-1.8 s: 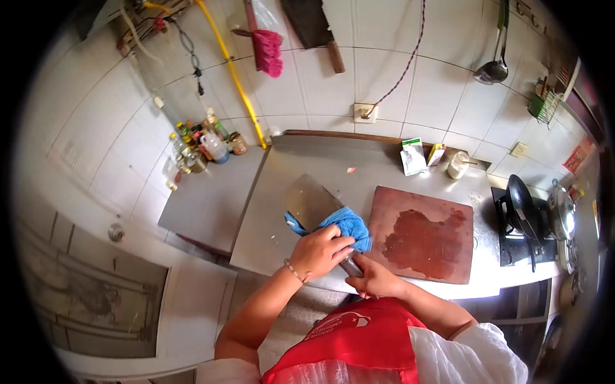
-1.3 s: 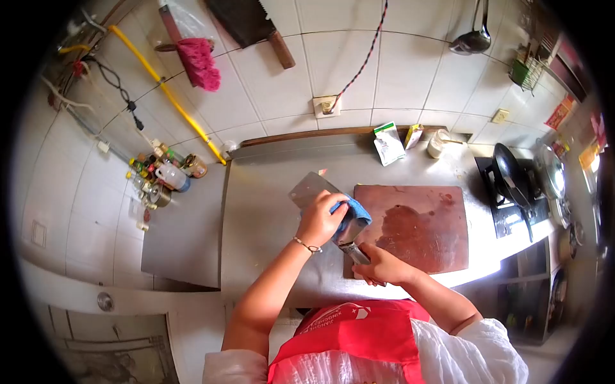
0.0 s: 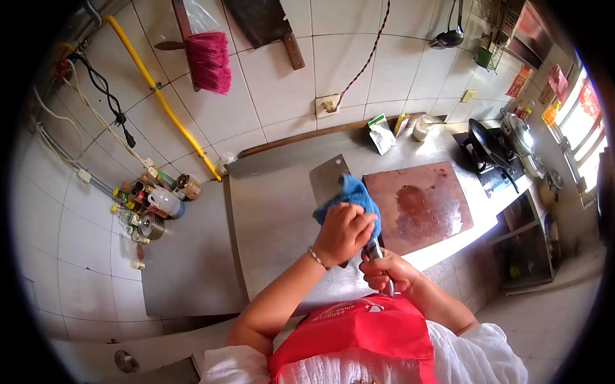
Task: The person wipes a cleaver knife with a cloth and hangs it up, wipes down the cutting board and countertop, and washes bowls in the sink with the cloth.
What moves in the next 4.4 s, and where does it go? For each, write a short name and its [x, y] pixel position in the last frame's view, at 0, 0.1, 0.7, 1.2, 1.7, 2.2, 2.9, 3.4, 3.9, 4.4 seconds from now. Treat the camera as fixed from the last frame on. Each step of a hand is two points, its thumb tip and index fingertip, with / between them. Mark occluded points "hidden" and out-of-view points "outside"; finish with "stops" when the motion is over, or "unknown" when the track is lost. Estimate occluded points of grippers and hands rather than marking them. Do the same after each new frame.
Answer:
steel cleaver with metal handle: [341, 197] [346, 202] [358, 214] [338, 220] [266, 16] [262, 12] [258, 14] stops
blue cloth: [352, 200] [346, 189] [296, 214] [312, 194] [281, 271] [272, 298] [332, 278] [336, 272] stops
glass jar of white powder with spoon: [422, 128] [422, 128] [422, 128] [422, 128] [422, 128] [422, 128] [422, 128] [422, 129] [423, 131] [431, 143]
white and green packet: [381, 134] [381, 134] [381, 134] [381, 134] [381, 134] [381, 134] [381, 134] [381, 134] [392, 139] [409, 126]
left hand: [369, 227]/[374, 220] [360, 203]/[363, 197] [329, 209]/[324, 201] [328, 169]/[328, 154] [267, 242]/[277, 240] [253, 279]/[260, 277] [343, 256]/[333, 250] [367, 182]/[355, 174] [392, 140]/[388, 137] [407, 127]/[404, 126]
right hand: [366, 267]/[372, 261] [366, 269]/[371, 263] [380, 270]/[381, 266] [361, 275]/[366, 268] [287, 39]/[303, 61] [271, 29]/[279, 47] [428, 156]/[426, 159] [423, 126]/[433, 121] [424, 126]/[432, 119] [433, 141]/[439, 132]

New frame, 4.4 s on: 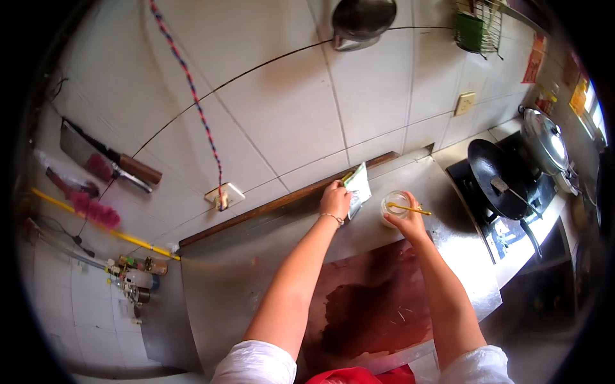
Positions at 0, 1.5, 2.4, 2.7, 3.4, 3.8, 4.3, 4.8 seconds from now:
blue cloth: [263, 364] [263, 364] [263, 364] [263, 364] [263, 364] [264, 363] [254, 353] [304, 368]
glass jar of white powder with spoon: [395, 208] [135, 313] stops
white and green packet: [357, 188] [132, 308] [127, 311] stops
small yellow seasoning box: [344, 182] [131, 309] [128, 308] [128, 308] hidden hidden hidden hidden
left hand: [349, 194]/[345, 192] [133, 315]/[131, 314] [140, 307]/[133, 313] [147, 321]/[145, 325] [172, 346]/[168, 341] [244, 383]/[239, 375] [260, 374]/[255, 364] [300, 379]/[288, 368]
right hand: [387, 217]/[404, 193] [135, 320]/[134, 305] [168, 339]/[171, 326] [182, 352]/[186, 339] [266, 381]/[279, 373] [403, 383]/[415, 372] [454, 379]/[461, 370] [465, 275]/[463, 273]

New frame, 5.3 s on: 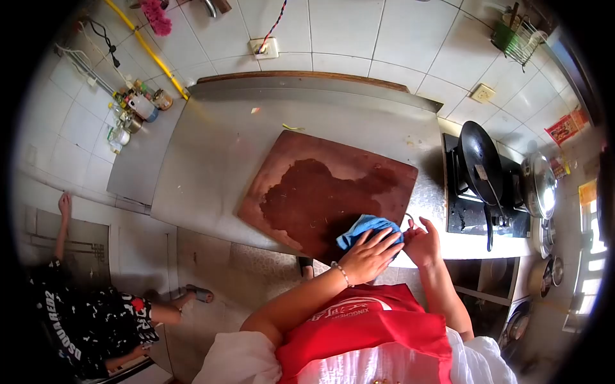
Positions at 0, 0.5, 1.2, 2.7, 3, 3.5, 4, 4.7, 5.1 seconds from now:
blue cloth: [367, 231] [250, 181] [339, 156] [313, 161] [280, 152] [238, 175] [336, 208] [349, 216] [331, 171]
left hand: [387, 256]/[398, 241] [251, 172]/[251, 165] [344, 171]/[346, 162] [311, 175]/[315, 171] [284, 165]/[288, 155] [242, 181]/[245, 175] [329, 224]/[332, 216] [311, 186]/[315, 170] [318, 174]/[323, 165]
right hand: [422, 218]/[412, 223] [431, 236]/[422, 243] [433, 239]/[423, 244] [433, 240]/[415, 242] [431, 236]/[415, 238] [433, 234]/[416, 237] [430, 235]/[412, 238] [426, 236]/[409, 240] [421, 237]/[405, 242]

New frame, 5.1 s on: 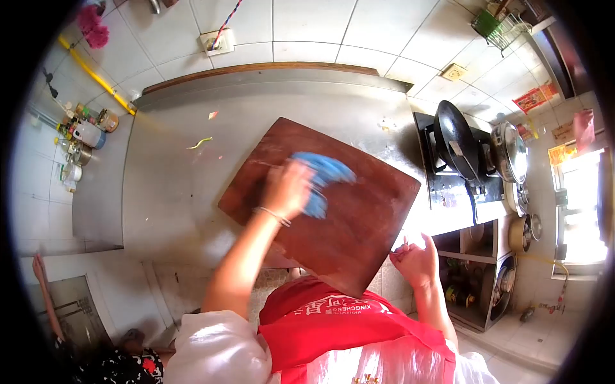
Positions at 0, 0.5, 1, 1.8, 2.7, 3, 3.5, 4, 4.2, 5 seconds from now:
blue cloth: [319, 178] [422, 229] [305, 181] [211, 210] [219, 218] [219, 218] [219, 218] [219, 218] [213, 208] [135, 213]
reddish-brown cutting board: [322, 203] [332, 201] [349, 214] [341, 153] [341, 124] outside outside outside stops
left hand: [307, 184]/[309, 172] [407, 249]/[419, 235] [307, 198]/[312, 192] [226, 219]/[211, 201] [278, 141]/[259, 116] outside outside [216, 171]/[202, 154] [226, 211]/[219, 197] [147, 211]/[141, 198]
right hand: [423, 232]/[409, 239] [437, 234]/[423, 238] [463, 227]/[447, 232] [365, 54]/[365, 80] [436, 146]/[426, 121] unknown

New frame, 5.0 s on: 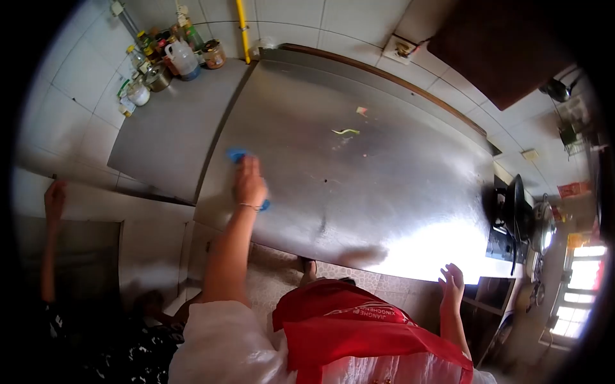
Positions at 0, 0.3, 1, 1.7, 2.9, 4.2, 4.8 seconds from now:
blue cloth: [246, 175] [388, 217] [249, 177] [401, 208] [409, 141] [410, 242] [342, 214]
green vegetable strip: [346, 132] [346, 132] [346, 132] [390, 228] [386, 249] stops
small pinkish food scrap: [361, 110] [361, 110] [361, 110] [361, 110] [400, 156] [422, 264] [422, 264]
left hand: [256, 177]/[254, 160] [386, 225]/[397, 211] [257, 171]/[234, 166] [386, 215]/[401, 211] [400, 149]/[408, 147] [404, 238]/[415, 242] [342, 227]/[351, 217]
right hand: [449, 273]/[451, 266] [444, 311]/[447, 304] [428, 318]/[430, 312] [417, 306]/[420, 301] [396, 305]/[388, 305] [388, 276]/[378, 275] [387, 273]/[376, 273]

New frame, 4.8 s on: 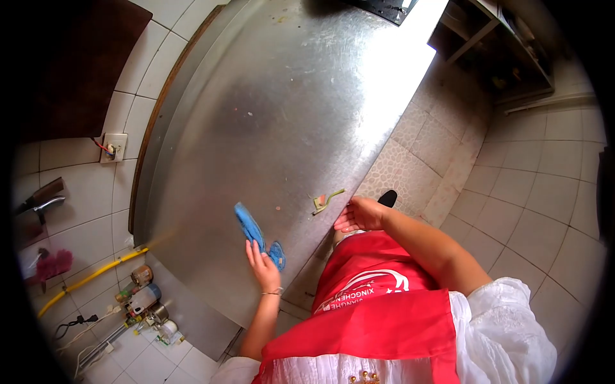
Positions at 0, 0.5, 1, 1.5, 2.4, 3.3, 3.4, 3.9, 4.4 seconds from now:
blue cloth: [258, 236] [318, 184] [367, 197] [314, 177] [326, 140] [326, 140] [326, 140] [326, 140] [372, 116]
green vegetable strip: [329, 201] [341, 195] hidden hidden [411, 193] [380, 207] [403, 218] [452, 223] [527, 177]
small pinkish food scrap: [320, 201] [333, 200] [400, 187] [448, 178] [449, 213] [418, 240] [424, 236] hidden hidden
left hand: [262, 252]/[256, 238] [320, 209]/[321, 193] [367, 224]/[378, 209] [336, 192]/[336, 176] [396, 205]/[401, 197] [383, 213]/[382, 214] [401, 220]/[400, 220] [377, 182]/[374, 163] [384, 128]/[386, 116]
right hand: [345, 199]/[337, 217] [346, 193]/[336, 210] [354, 189]/[350, 200] [429, 171]/[421, 174] [440, 215]/[435, 215] [418, 245]/[412, 247] [423, 240]/[416, 243] [461, 205]/[458, 217] [536, 167]/[536, 172]

